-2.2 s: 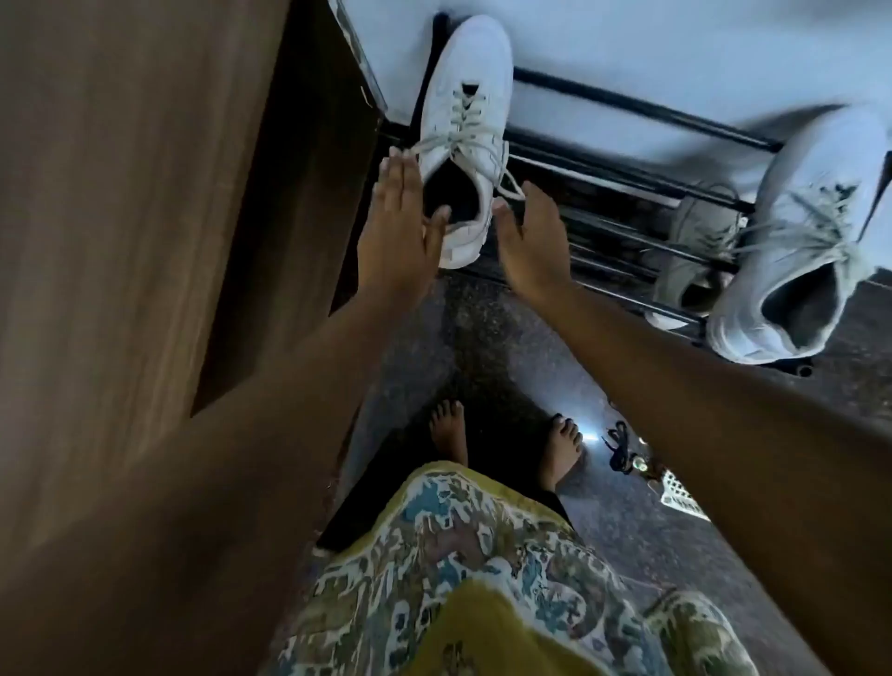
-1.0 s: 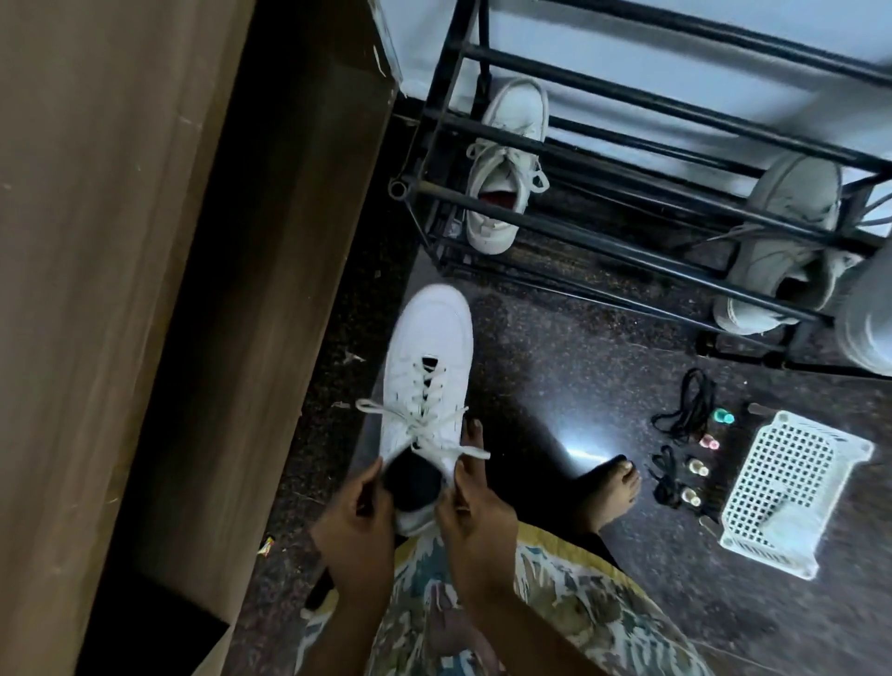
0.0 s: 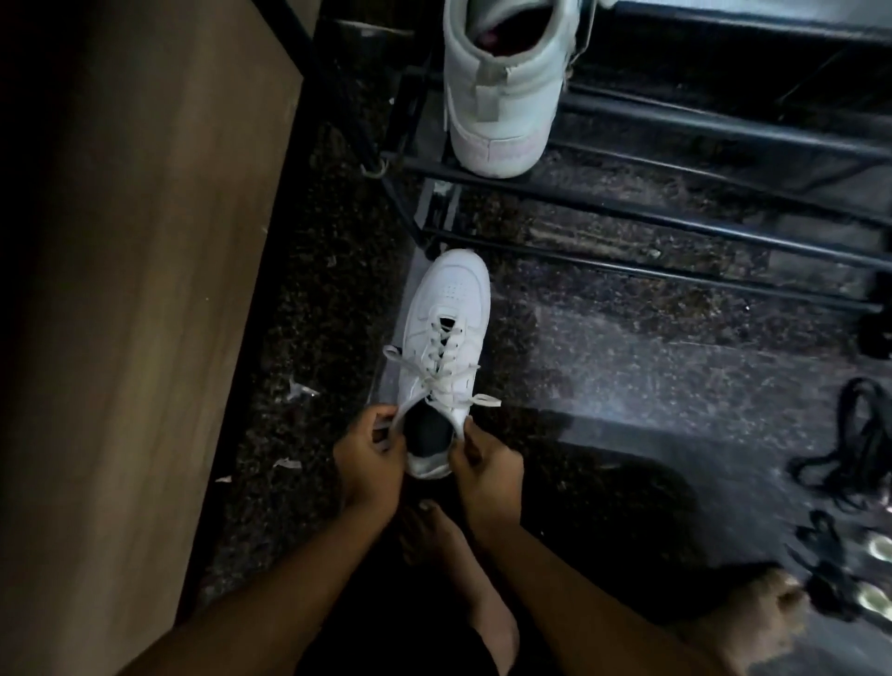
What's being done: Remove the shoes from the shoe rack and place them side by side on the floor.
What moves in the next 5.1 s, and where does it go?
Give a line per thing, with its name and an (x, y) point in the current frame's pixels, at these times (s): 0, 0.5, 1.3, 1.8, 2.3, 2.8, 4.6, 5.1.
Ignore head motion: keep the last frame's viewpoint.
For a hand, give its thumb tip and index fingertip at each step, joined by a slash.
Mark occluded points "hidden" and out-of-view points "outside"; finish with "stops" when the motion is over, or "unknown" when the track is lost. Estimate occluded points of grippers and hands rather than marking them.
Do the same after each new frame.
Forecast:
white low-top sneaker: hidden hidden hidden hidden hidden (658, 540) (569, 383) (586, 401)
left hand: (401, 425)/(398, 413) (400, 411)/(394, 398) outside unknown
right hand: (455, 437)/(449, 433) (450, 447)/(449, 417) outside unknown

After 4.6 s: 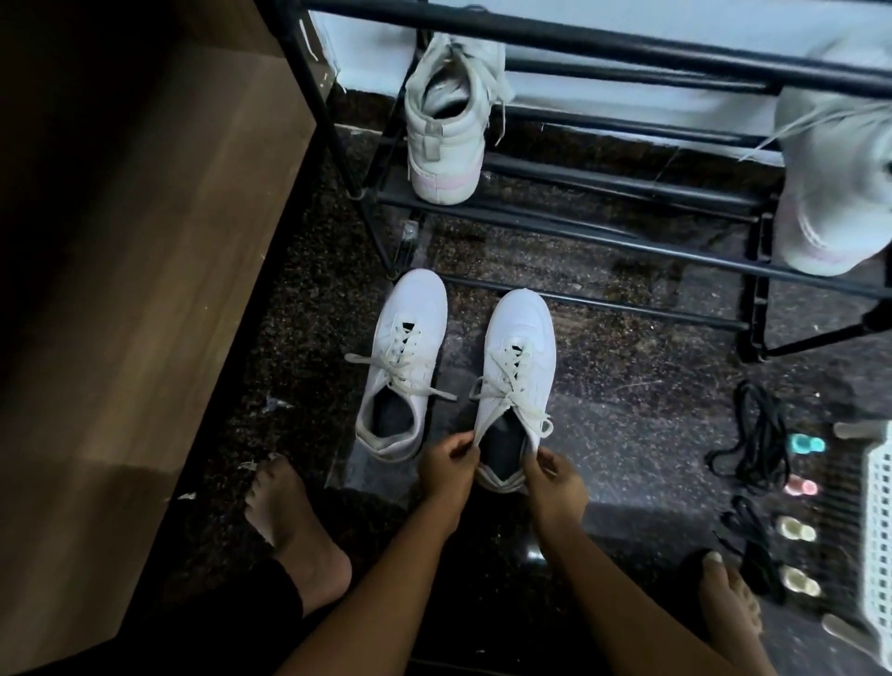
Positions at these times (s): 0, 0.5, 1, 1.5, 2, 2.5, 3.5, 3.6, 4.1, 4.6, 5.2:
off-white high-top sneaker: (453, 111) (453, 111) (458, 110) (610, 328) (636, 422) (630, 415) (639, 419) stops
off-white high-top sneaker: (833, 167) (833, 167) (833, 167) (833, 167) (833, 167) (833, 167) (838, 166) (837, 174) (764, 398) (696, 437) (711, 437)
left hand: (475, 452)/(475, 437) (411, 127)/(421, 126) (425, 105)/(413, 112) (583, 444)/(569, 428) (613, 503)/(613, 482) (614, 486)/(607, 464) (888, 171)/(822, 159) (867, 178)/(831, 161) (810, 535)/(765, 468) (727, 520)/(705, 478) (735, 511)/(723, 480)
right hand: (526, 454)/(532, 450) (478, 148)/(478, 174) (456, 104)/(486, 109) (622, 428)/(660, 450) (645, 498)/(667, 505) (638, 489)/(659, 493) (868, 167)/(878, 186) (882, 176)/(882, 185) (852, 537)/(826, 483) (759, 510)/(735, 494) (764, 514)/(765, 487)

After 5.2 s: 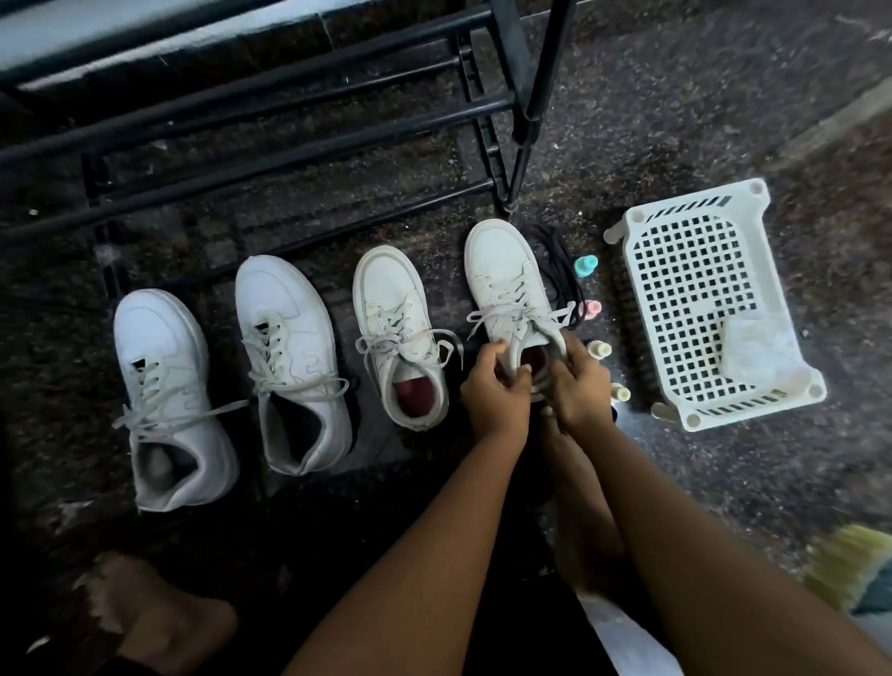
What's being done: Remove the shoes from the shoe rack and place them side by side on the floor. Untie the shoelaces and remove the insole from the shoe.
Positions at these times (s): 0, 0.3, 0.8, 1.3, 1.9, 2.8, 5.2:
white low-top sneaker: (169, 399) (169, 399) (169, 399) (169, 399) (158, 383) (127, 393) hidden
off-white high-top sneaker: (513, 302) (518, 297) (508, 299) (479, 348) stops
left hand: (524, 371)/(508, 347) (526, 359)/(504, 335) (422, 437)/(410, 406) (157, 500)/(149, 488) (124, 459)/(119, 442) (138, 442)/(127, 424) unknown
right hand: (554, 357)/(553, 330) (555, 359)/(553, 327) (472, 368)/(492, 344) (224, 440)/(226, 434) (193, 418)/(202, 401) (95, 424)/(120, 436) unknown

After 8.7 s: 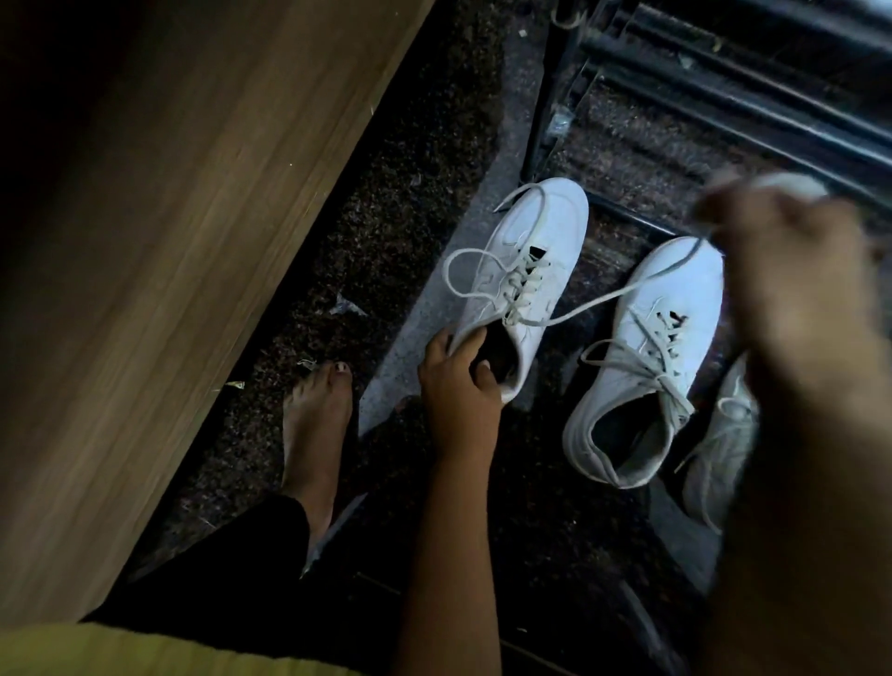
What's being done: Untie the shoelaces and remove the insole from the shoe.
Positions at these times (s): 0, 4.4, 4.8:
left hand: (479, 361)/(481, 329) (456, 365)/(453, 354) (451, 361)/(453, 354)

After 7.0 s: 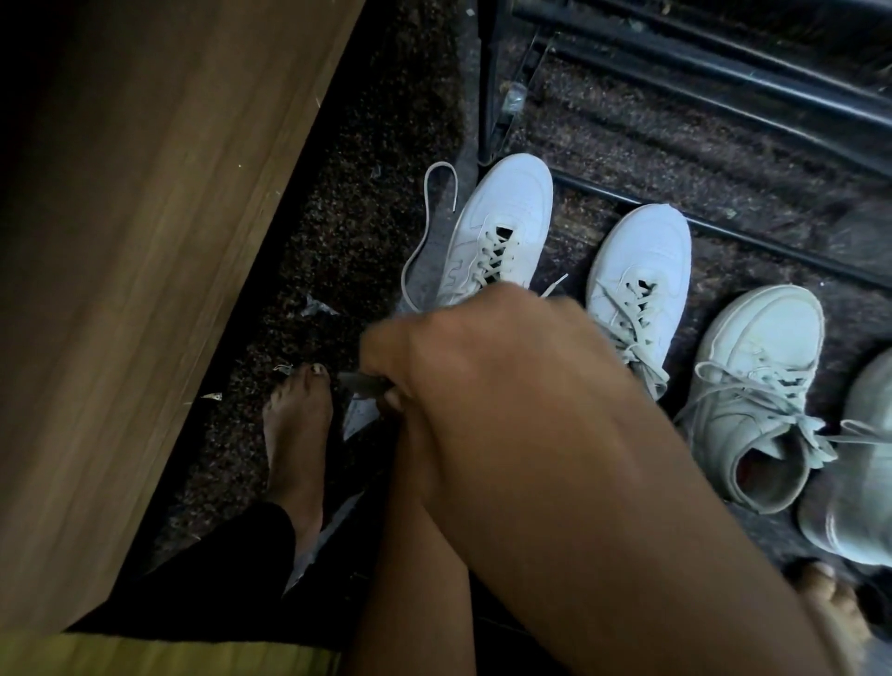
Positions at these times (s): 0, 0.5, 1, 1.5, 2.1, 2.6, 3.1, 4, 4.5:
white low-top sneaker: (637, 304) (637, 304) (637, 304) (637, 304) (639, 314) (648, 325) (642, 326) (627, 321) (630, 319)
black insole: hidden (386, 372) (402, 398) (426, 404) stops

